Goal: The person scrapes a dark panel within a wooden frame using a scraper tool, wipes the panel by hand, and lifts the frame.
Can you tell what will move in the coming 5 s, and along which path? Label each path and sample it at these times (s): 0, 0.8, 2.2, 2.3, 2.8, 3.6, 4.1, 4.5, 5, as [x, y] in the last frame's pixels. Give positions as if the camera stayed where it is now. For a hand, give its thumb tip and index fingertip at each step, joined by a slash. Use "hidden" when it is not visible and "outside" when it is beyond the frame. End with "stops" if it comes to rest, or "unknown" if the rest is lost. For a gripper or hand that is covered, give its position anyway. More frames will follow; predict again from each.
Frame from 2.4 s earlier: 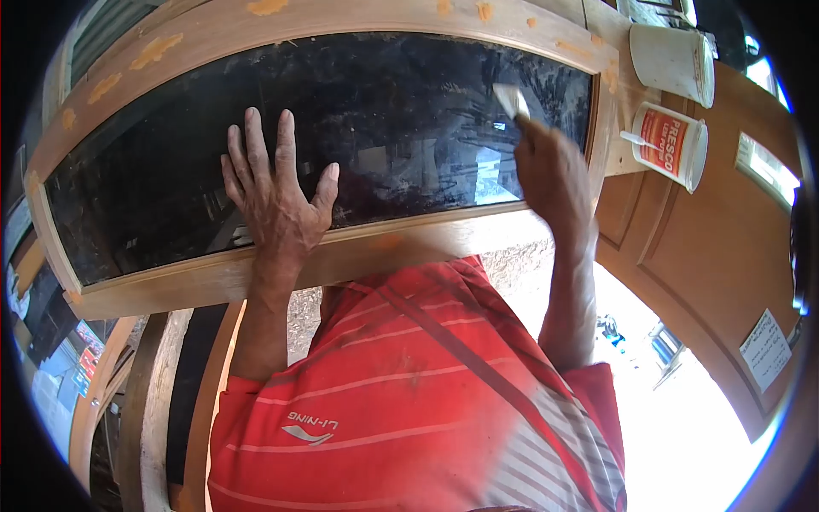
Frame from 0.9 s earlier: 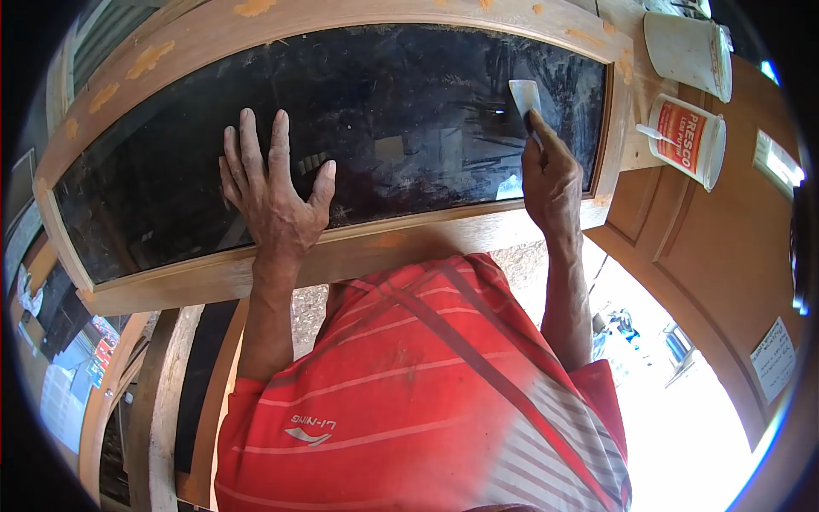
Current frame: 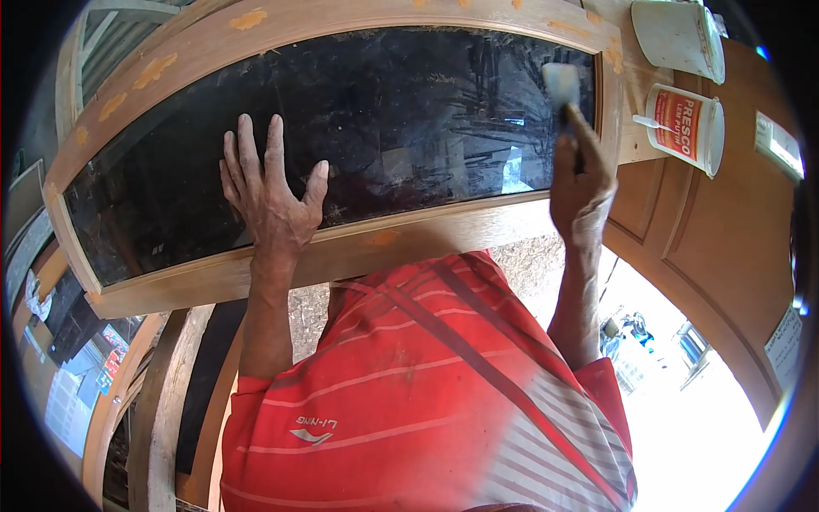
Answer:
metal scraper with dark handle: [563, 95] [525, 97] [591, 125] [586, 121] [552, 142] [511, 114] [473, 110] [525, 138] [563, 157]
left hand: [320, 162]/[279, 115] [317, 154]/[275, 109] [553, 190]/[553, 145] [542, 157]/[532, 109] [439, 213]/[443, 183] [353, 202]/[340, 185] [348, 203]/[333, 186] [350, 209]/[331, 188] [348, 201]/[327, 184]
right hand: [566, 137]/[571, 104] [539, 123]/[532, 105] [596, 156]/[598, 131] [591, 155]/[593, 130] [562, 167]/[556, 145] [531, 130]/[513, 108] [518, 125]/[493, 112] [559, 159]/[537, 141] [589, 177]/[570, 156]

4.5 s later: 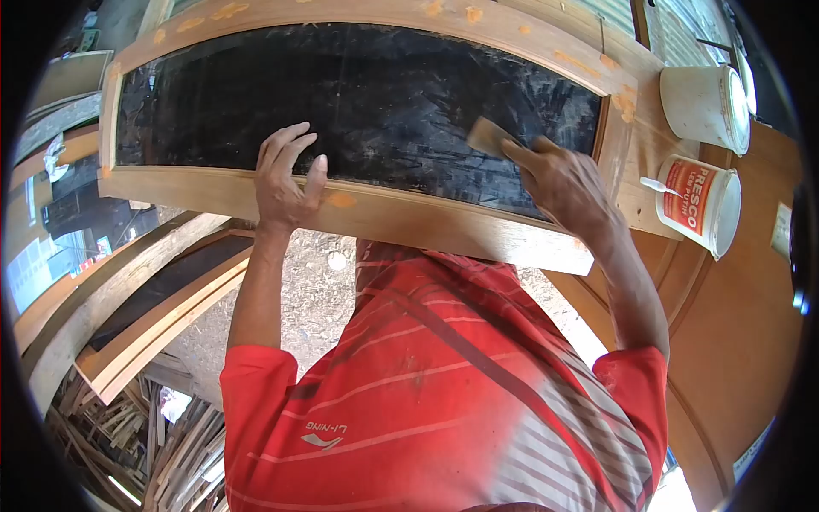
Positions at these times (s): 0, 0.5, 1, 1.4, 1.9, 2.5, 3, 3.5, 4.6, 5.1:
metal scraper with dark handle: [496, 142] [539, 177] [527, 164] [520, 163] [501, 154] [531, 179] [520, 179] [493, 169] [490, 163] [463, 158]
left hand: [320, 158]/[312, 135] [320, 151]/[310, 131] [312, 145]/[301, 128] [314, 143]/[300, 125] [314, 145]/[298, 127] [310, 138]/[288, 123] [308, 144]/[284, 128] [303, 140]/[283, 131] [283, 138]/[271, 152] [283, 136]/[269, 149]
right hand: [529, 171]/[509, 148] [564, 205]/[546, 177] [560, 196]/[540, 170] [551, 192]/[529, 167] [537, 178]/[511, 154] [562, 194]/[544, 179] [550, 203]/[527, 182] [525, 190]/[502, 171] [521, 173]/[503, 161] [499, 165]/[478, 153]

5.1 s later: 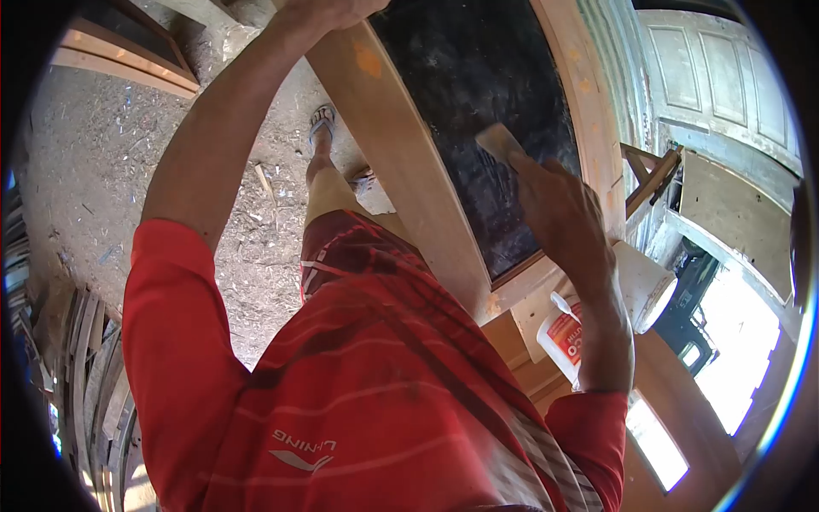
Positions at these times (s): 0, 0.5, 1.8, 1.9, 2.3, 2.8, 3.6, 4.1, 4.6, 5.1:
metal scraper with dark handle: [504, 147] [497, 124] [514, 141] [509, 132] [502, 96] [511, 147] [515, 205] [516, 237] [491, 167] [517, 248]
right hand: [528, 181]/[520, 156] [525, 157]/[508, 121] [539, 165]/[526, 147] [538, 159]/[524, 142] [529, 120]/[515, 104] [539, 180]/[528, 153] unknown

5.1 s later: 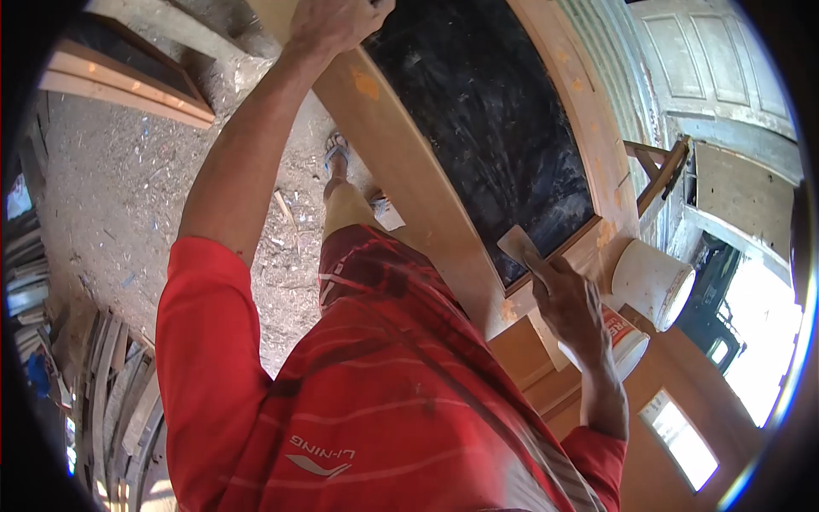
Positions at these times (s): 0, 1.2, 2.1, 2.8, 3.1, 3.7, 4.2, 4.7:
metal scraper with dark handle: [525, 251] [502, 210] [504, 219] [513, 225] [529, 214] [522, 183] [482, 110] [451, 61]
left hand: outside outside outside outside outside [389, 1]/outside [394, 2]/[370, 1] [408, 15]/[387, 13]
right hand: [535, 274]/[527, 246] [515, 233]/[505, 204] [521, 257]/[513, 227] [522, 260]/[516, 231] [536, 262]/[535, 231] [531, 212]/[525, 185] [499, 145]/[491, 117] [460, 104]/[460, 83]

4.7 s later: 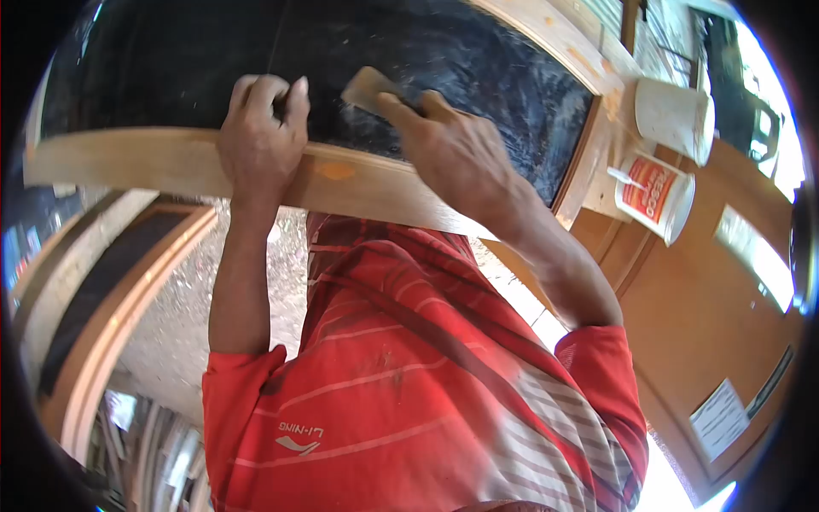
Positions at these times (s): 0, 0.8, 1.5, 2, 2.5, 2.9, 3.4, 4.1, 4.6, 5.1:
metal scraper with dark handle: [380, 95] [531, 145] [478, 118] [466, 92] [481, 102] [477, 104] [449, 117] [490, 155] [487, 148] [485, 157]
left hand: [302, 82]/[283, 97] [419, 91]/[428, 41] [286, 109]/[278, 72] [286, 108]/[275, 76] [264, 95]/[250, 75] [264, 89]/[242, 72] [260, 84]/[228, 77] [261, 89]/[222, 81] [266, 84]/[229, 75] [249, 85]/[215, 80]
right hand: [422, 135]/[405, 108] [536, 163]/[532, 152] [493, 143]/[485, 121] [491, 133]/[480, 114] [511, 127]/[494, 108] [505, 118]/[489, 102] [492, 136]/[469, 119] [527, 174]/[503, 153] [527, 179]/[510, 157] [515, 173]/[495, 152]

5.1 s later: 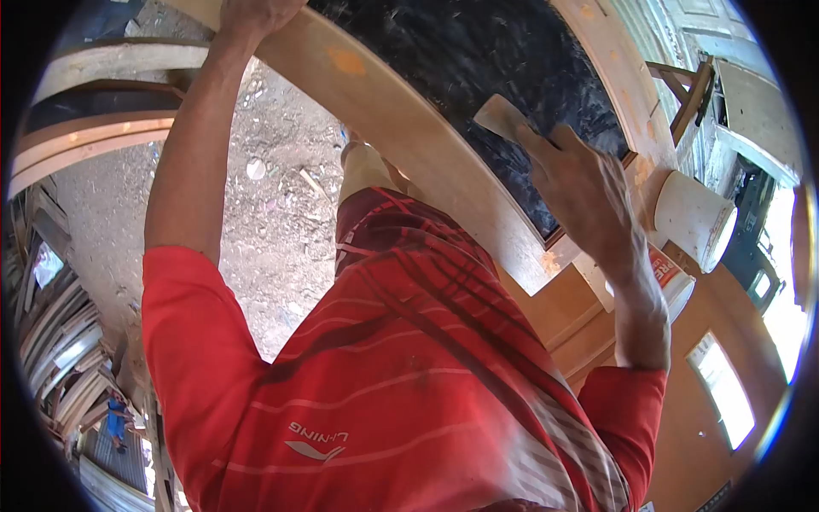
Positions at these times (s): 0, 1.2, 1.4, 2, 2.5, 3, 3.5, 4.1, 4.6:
metal scraper with dark handle: [508, 123] [567, 228] [565, 233] [551, 213] [544, 184] [542, 140] [488, 76] [514, 106] [466, 41]
right hand: [534, 155]/[522, 122] [578, 267]/[578, 239] [573, 269]/[573, 242] [562, 248]/[561, 219] [561, 223]/[555, 193] [564, 183]/[555, 153] [523, 127]/[509, 96] [536, 146]/[529, 114] [502, 82]/[491, 62]

